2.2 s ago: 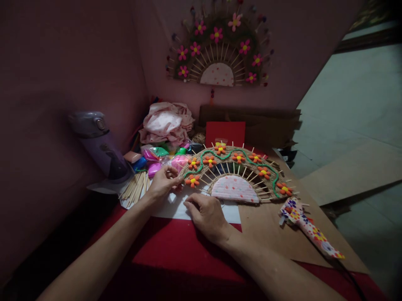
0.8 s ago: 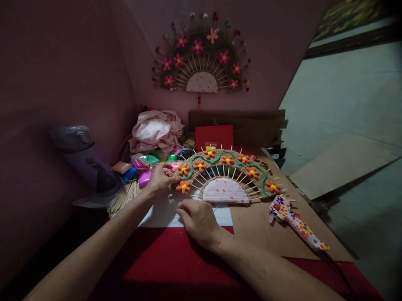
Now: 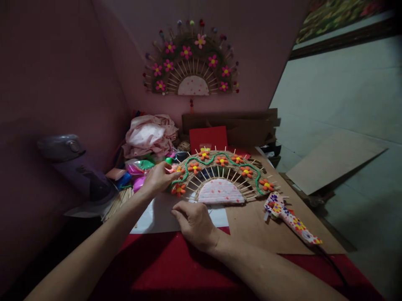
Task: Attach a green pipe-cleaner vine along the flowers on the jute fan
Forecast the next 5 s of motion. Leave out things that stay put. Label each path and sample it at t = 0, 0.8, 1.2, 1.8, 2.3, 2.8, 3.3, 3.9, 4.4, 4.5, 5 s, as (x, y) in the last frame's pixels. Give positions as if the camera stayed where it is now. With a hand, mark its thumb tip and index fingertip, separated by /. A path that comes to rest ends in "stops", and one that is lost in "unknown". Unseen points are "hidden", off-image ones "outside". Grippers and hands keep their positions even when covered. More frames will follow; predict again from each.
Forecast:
left hand: (182, 173)/(172, 171) (183, 177)/(174, 172) (184, 176)/(174, 171) (187, 173)/(183, 162) (186, 169)/(183, 164) (188, 171)/(184, 163) (184, 167)/(186, 162) (188, 172)/(188, 171) stops

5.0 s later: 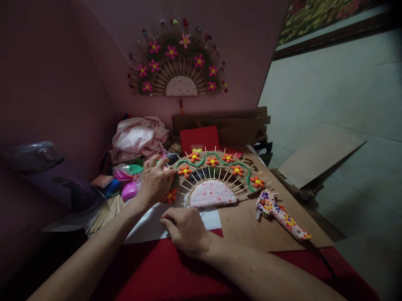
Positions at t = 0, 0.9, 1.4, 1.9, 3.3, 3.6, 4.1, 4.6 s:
left hand: (172, 173)/(177, 173) (174, 168)/(179, 169) (175, 164)/(179, 163) (178, 162)/(179, 164) (174, 164)/(180, 165) (174, 165)/(182, 165) (176, 164)/(184, 164) (182, 159)/(184, 160)

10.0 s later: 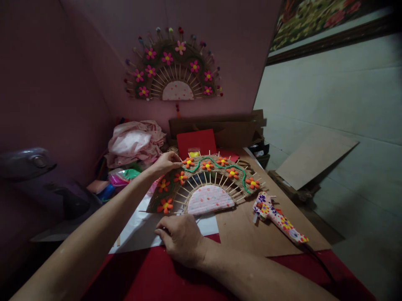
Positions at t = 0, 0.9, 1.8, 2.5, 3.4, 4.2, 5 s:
left hand: (184, 166)/(180, 163) (188, 170)/(184, 159) (193, 169)/(189, 160) (199, 163)/(199, 162) (199, 158)/(200, 159) (204, 161)/(211, 158) (158, 172)/(161, 186)
right hand: (157, 232)/(157, 233) (157, 233)/(157, 234) (162, 234)/(159, 233) (161, 235)/(157, 230) stops

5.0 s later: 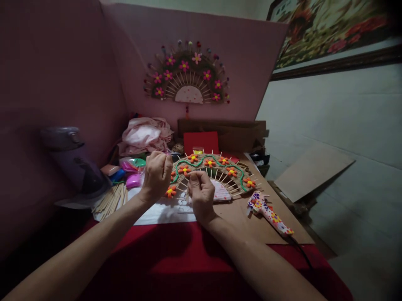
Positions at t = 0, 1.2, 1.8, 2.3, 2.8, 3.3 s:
left hand: (170, 156)/(171, 169) (181, 188)/(180, 181) (183, 187)/(186, 188) (181, 187)/(187, 193) (182, 191)/(185, 195) (183, 190)/(181, 196)

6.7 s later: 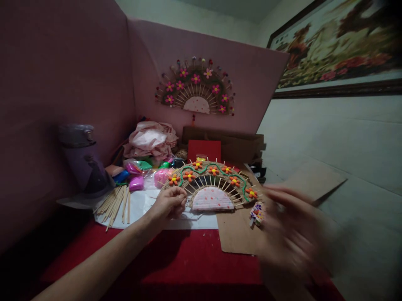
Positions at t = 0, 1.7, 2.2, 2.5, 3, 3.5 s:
jute fan with orange flowers and green vine: (212, 185) (212, 166) (217, 147) (223, 148) (228, 149) (221, 153)
left hand: (189, 194)/(184, 196) (198, 206)/(190, 219) (180, 194)/(178, 188) (178, 188)/(176, 189) (172, 180)/(168, 181) (220, 185)/(217, 188)
right hand: (254, 195)/(257, 181) (210, 179)/(213, 178) (221, 163)/(221, 161) (224, 164)/(225, 161) (227, 163)/(229, 161) (217, 169)/(217, 168)

